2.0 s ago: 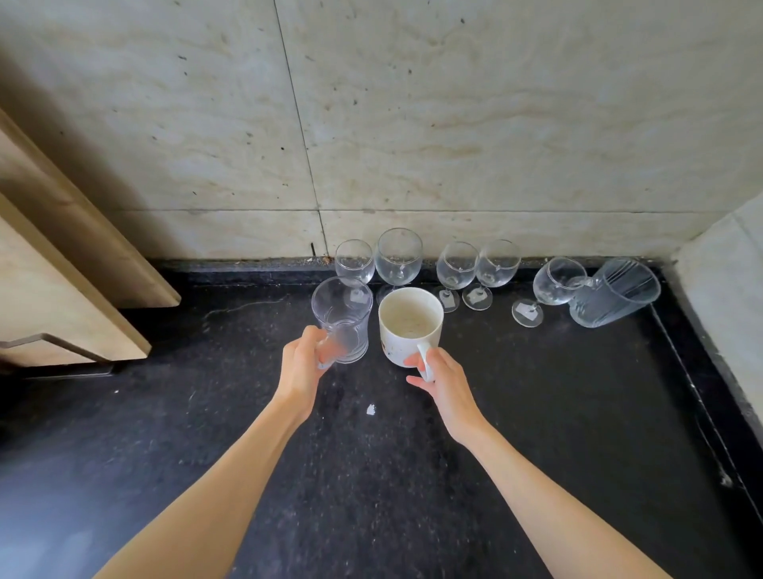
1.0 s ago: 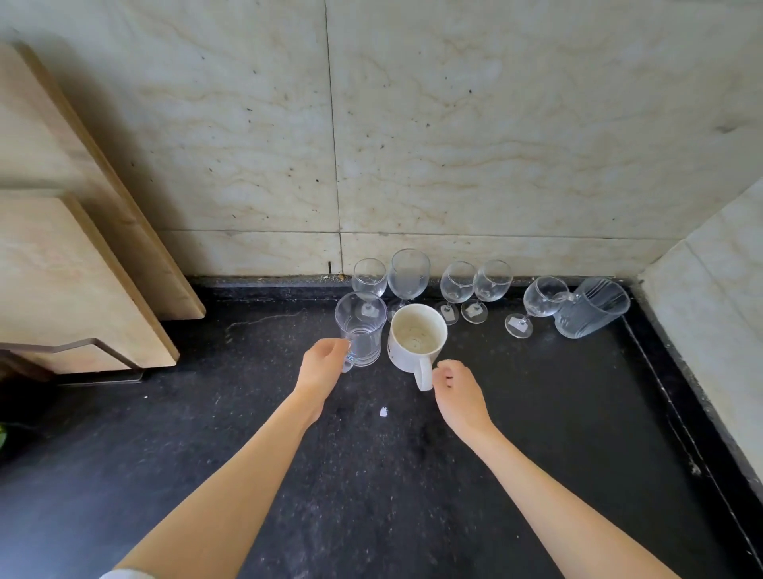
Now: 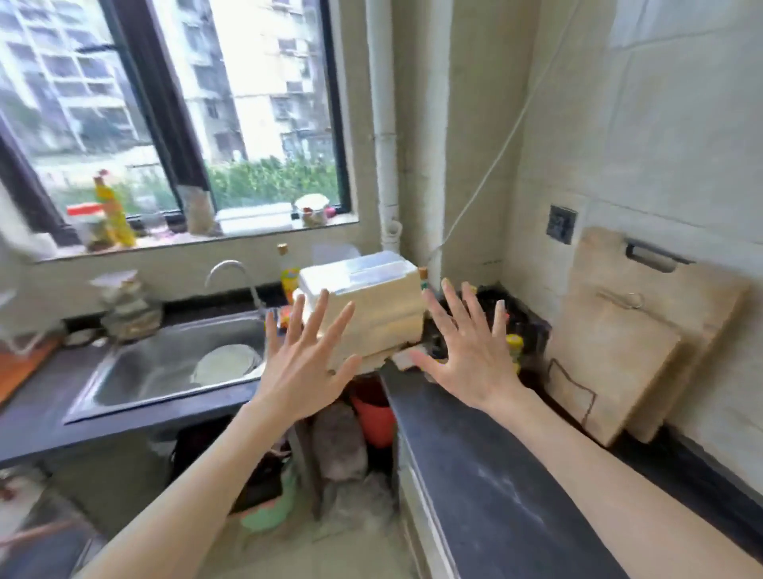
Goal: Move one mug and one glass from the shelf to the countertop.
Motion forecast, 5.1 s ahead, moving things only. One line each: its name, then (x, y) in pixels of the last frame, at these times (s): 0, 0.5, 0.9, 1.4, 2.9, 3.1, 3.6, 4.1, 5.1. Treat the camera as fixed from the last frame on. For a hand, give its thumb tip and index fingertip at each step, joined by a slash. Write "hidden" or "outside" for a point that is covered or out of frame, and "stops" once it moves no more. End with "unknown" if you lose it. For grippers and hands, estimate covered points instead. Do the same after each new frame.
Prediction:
plain white mug: hidden outside outside outside outside outside outside outside (156, 542)
left hand: (358, 354)/(350, 299) outside outside outside outside outside outside outside (105, 527)/(88, 556)
right hand: (409, 348)/(428, 286) outside outside outside outside outside outside outside outside

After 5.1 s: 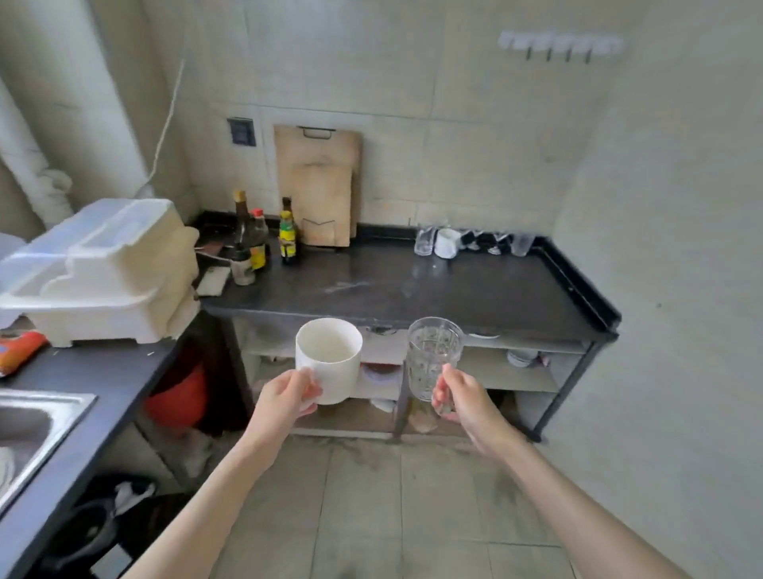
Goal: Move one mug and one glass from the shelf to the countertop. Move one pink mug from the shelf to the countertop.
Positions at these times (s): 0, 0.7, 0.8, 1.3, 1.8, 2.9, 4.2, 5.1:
plain white mug: (329, 359) (452, 246) (460, 243) (487, 229) (488, 228) (482, 231) hidden hidden
patterned glass mug: (434, 357) (510, 243) (514, 238) (520, 228) (507, 233) (503, 234) hidden hidden
left hand: (309, 374)/(321, 390) (436, 259)/(442, 269) (444, 256)/(450, 264) (476, 246)/(482, 254) (480, 247)/(486, 254) (476, 250)/(479, 257) (240, 253)/(201, 215) unknown
right hand: (444, 367)/(440, 393) (514, 263)/(505, 269) (517, 259)/(509, 263) (519, 249)/(514, 251) (505, 252)/(498, 254) (502, 249)/(495, 255) (267, 232)/(252, 178) unknown

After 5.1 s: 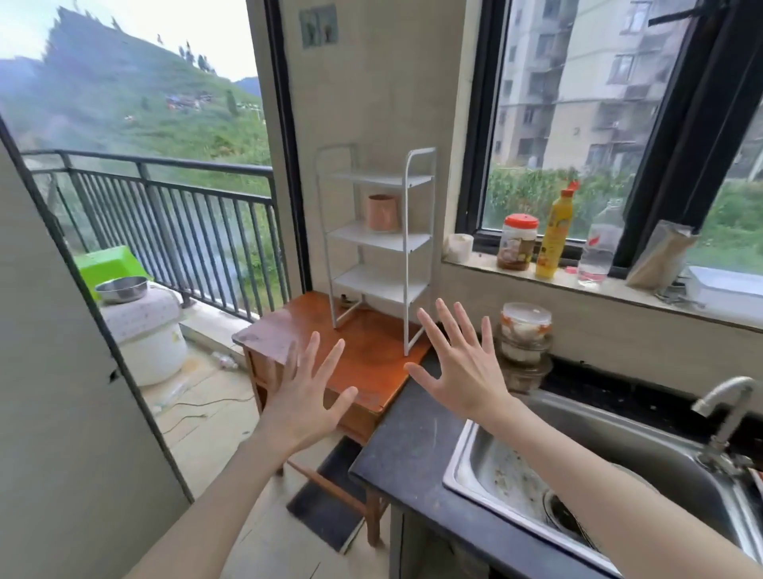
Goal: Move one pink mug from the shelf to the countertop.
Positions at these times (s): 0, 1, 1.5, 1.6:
left hand: (353, 382)/(339, 333) (319, 262)/(323, 240) (349, 251)/(357, 232) (349, 251)/(357, 232)
right hand: (406, 363)/(421, 306) (355, 238)/(374, 224) (383, 212)/(390, 214) (385, 211)/(389, 218)

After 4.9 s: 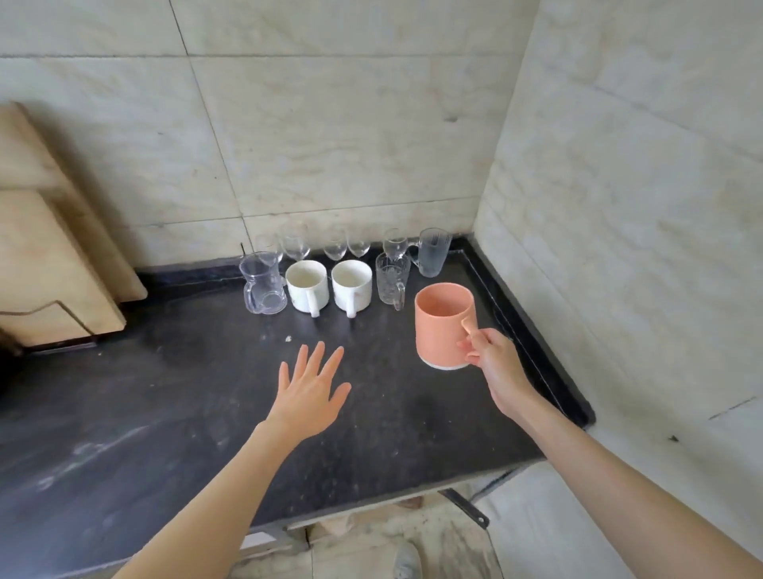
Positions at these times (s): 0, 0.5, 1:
pink mug: (445, 326) (444, 291) (434, 277)
left hand: (345, 378)/(338, 341) (371, 365)/(362, 339) (372, 359)/(357, 332)
right hand: (464, 318)/(461, 342) (454, 288)/(448, 305) (442, 277)/(437, 293)

